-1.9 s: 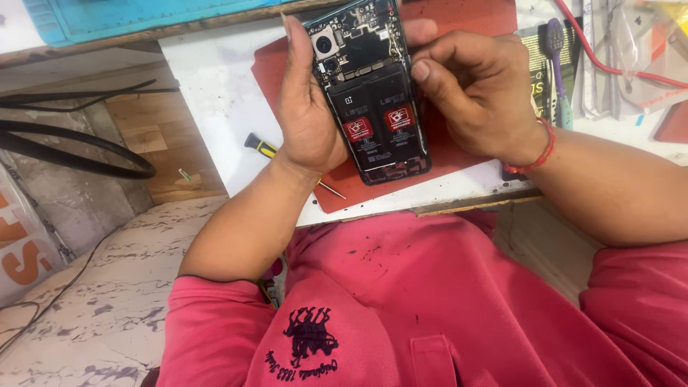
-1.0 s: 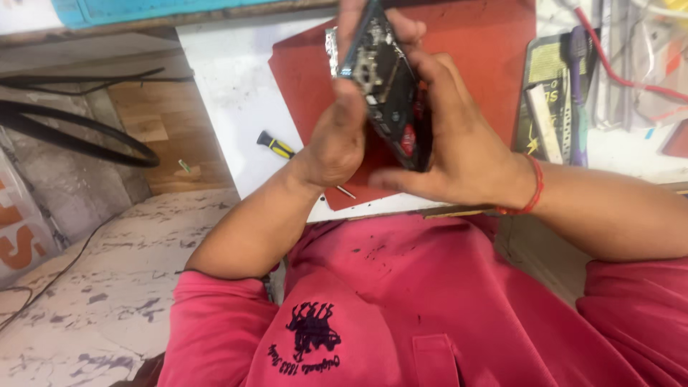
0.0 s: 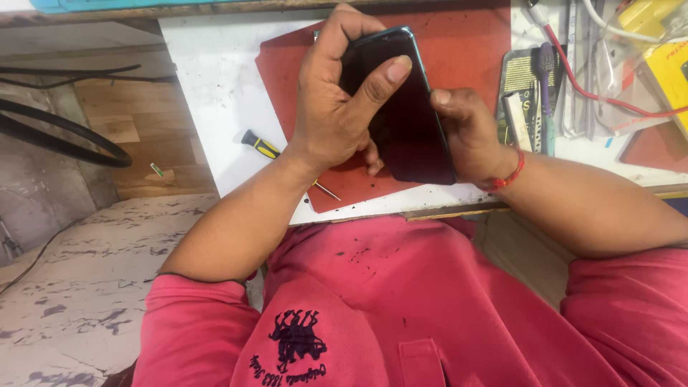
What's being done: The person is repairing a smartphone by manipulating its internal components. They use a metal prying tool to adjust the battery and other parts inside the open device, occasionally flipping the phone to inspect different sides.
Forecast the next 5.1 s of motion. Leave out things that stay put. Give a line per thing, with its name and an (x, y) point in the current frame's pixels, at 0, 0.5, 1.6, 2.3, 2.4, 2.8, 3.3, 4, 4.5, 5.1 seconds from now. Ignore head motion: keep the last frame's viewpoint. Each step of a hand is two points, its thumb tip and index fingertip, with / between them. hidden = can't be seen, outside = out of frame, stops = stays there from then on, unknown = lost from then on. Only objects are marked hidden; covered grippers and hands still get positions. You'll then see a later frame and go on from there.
opened smartphone: (401, 108) (400, 102) (396, 109) (450, 66) (413, 55) (390, 68) (330, 32) (435, 90) (442, 102) (440, 102)
left hand: (398, 58)/(383, 47) (396, 58)/(382, 46) (402, 75)/(383, 64) (400, 119)/(405, 26) (408, 112)/(414, 39) (376, 63)/(403, 46) (294, 2)/outside (434, 97)/(451, 78) (437, 116)/(449, 101) (440, 112)/(451, 97)
right hand: (441, 87)/(371, 113) (440, 84)/(366, 112) (439, 106)/(377, 127) (393, 148)/(443, 30) (391, 144)/(457, 11) (425, 76)/(451, 16) (347, 203)/(356, 190) (469, 87)/(470, 85) (474, 103)/(481, 94) (467, 102)/(469, 97)

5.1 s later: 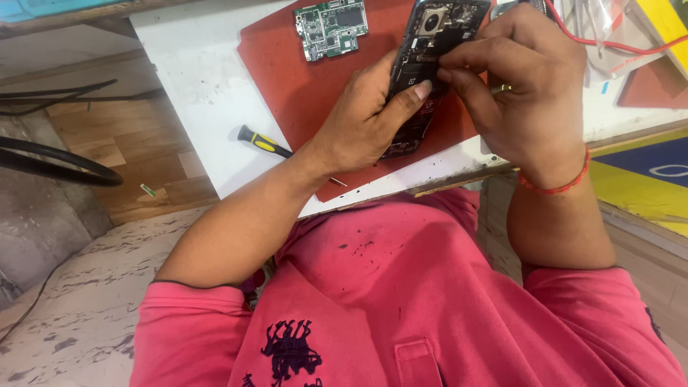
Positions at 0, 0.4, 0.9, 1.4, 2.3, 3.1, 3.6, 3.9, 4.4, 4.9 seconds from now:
opened smartphone: (425, 73) (428, 73) (428, 69) (427, 73) (426, 73) (429, 73) (420, 81) (419, 78) (399, 90) (448, 73)
white-handled prying blade: (523, 87) (523, 87) (523, 87) (523, 87) (523, 87) (523, 87) (523, 87) (530, 105) (524, 95) (524, 95)
left hand: (425, 84)/(436, 65) (431, 93)/(439, 74) (430, 90)/(439, 65) (430, 99)/(440, 72) (420, 75)/(438, 35) (432, 75)/(434, 48) (426, 70)/(424, 47) (423, 70)/(423, 40) (400, 72)/(423, 58) (442, 103)/(436, 76)
right hand: (454, 70)/(455, 64) (454, 75)/(463, 61) (450, 72)/(453, 65) (448, 79)/(459, 70) (511, 59)/(525, 63) (482, 139)/(496, 141) (528, 132)/(544, 124) (551, 127)/(548, 108) (555, 112)/(561, 98) (561, 108)/(552, 94)

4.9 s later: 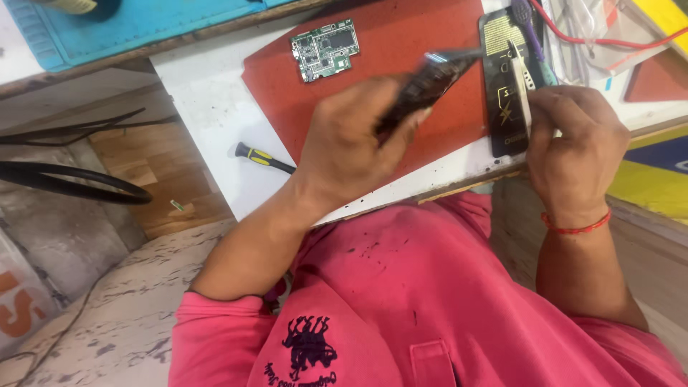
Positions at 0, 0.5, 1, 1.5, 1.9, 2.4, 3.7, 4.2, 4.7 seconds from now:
opened smartphone: (421, 91) (431, 106) (395, 82) (402, 105) (329, 84) (333, 80) (369, 83) (367, 74) (366, 63)
purple and green toothbrush: (536, 52) (536, 52) (524, 74) (528, 72) (518, 71) stops
left hand: (420, 119)/(412, 95) (395, 123)/(397, 123) (402, 98)/(403, 62) (399, 109)/(404, 83) (293, 42)/(325, 49) (288, 43)/(303, 23) (364, 84)/(368, 66) (360, 79)/(363, 56) (354, 74)/(361, 45)
right hand: (543, 113)/(532, 102) (528, 116)/(531, 98) (552, 105)/(554, 101) (545, 107)/(547, 109) (548, 108)/(551, 104) (536, 111)/(535, 111) (529, 106)/(533, 103) stops

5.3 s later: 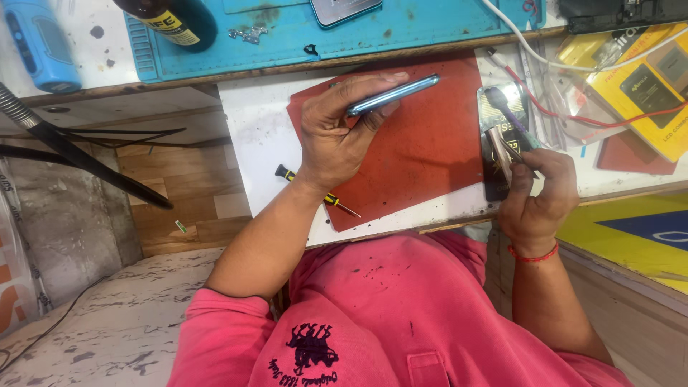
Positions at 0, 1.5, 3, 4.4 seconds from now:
opened smartphone: (392, 95) (417, 68) (423, 130) (435, 134)
metal tweezers: hidden hidden (544, 186) (523, 155)
left hand: (393, 109)/(392, 85) (396, 49)/(435, 30) (439, 120)/(434, 96) (452, 134)/(447, 111)
right hand: (523, 161)/(527, 159) (516, 165)/(519, 159) (526, 179)/(526, 176) (527, 156)/(516, 136)

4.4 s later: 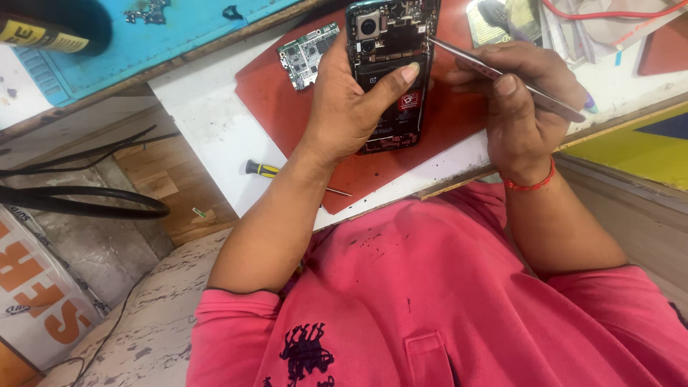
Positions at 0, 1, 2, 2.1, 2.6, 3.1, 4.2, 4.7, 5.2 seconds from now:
metal tweezers: (505, 78) (523, 89) (504, 102) (501, 106) (522, 87) (492, 44) (451, 104) stops
left hand: (411, 68)/(401, 36) (414, 72)/(405, 38) (418, 76)/(408, 45) (417, 78)/(409, 42) (417, 78)/(408, 40) (419, 79)/(408, 46) (394, 55)/(397, 43) (392, 85)/(399, 30) (394, 88)/(403, 26)
right hand: (509, 80)/(494, 53) (538, 81)/(510, 73) (488, 90)/(484, 78) (485, 94)/(481, 81) (497, 72)/(491, 64) (529, 35)/(509, 39) (464, 85)/(484, 53) (440, 78)/(426, 63) (438, 81)/(408, 65)

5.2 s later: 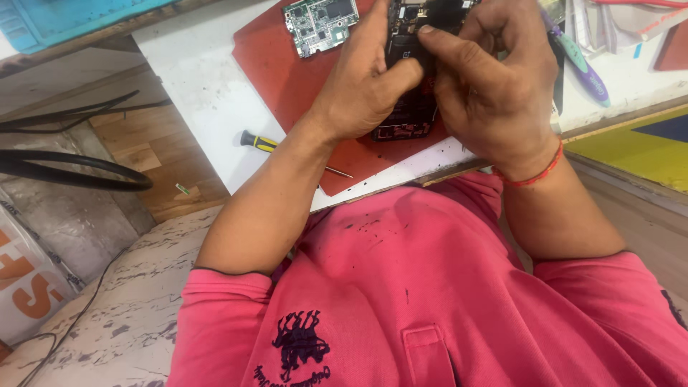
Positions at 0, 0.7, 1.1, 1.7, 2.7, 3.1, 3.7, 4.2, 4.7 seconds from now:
white-handled prying blade: hidden (535, 68) (560, 37) (594, 66) (548, 56) (530, 78) (512, 79) (520, 80) (514, 80)
left hand: (410, 66)/outside (396, 62)/outside (379, 36)/(423, 6) (384, 45)/(409, 16) (427, 37)/(425, 8) (430, 37)/(428, 10) (427, 38)/(424, 4) stops
right hand: (459, 61)/(432, 39) (532, 96)/(550, 83) (552, 76)/(576, 81) (542, 79)/(574, 60) (510, 29)/(509, 17) (497, 35)/(512, 25) (488, 33)/(496, 29) (489, 38)/(499, 37) (487, 41)/(496, 33)

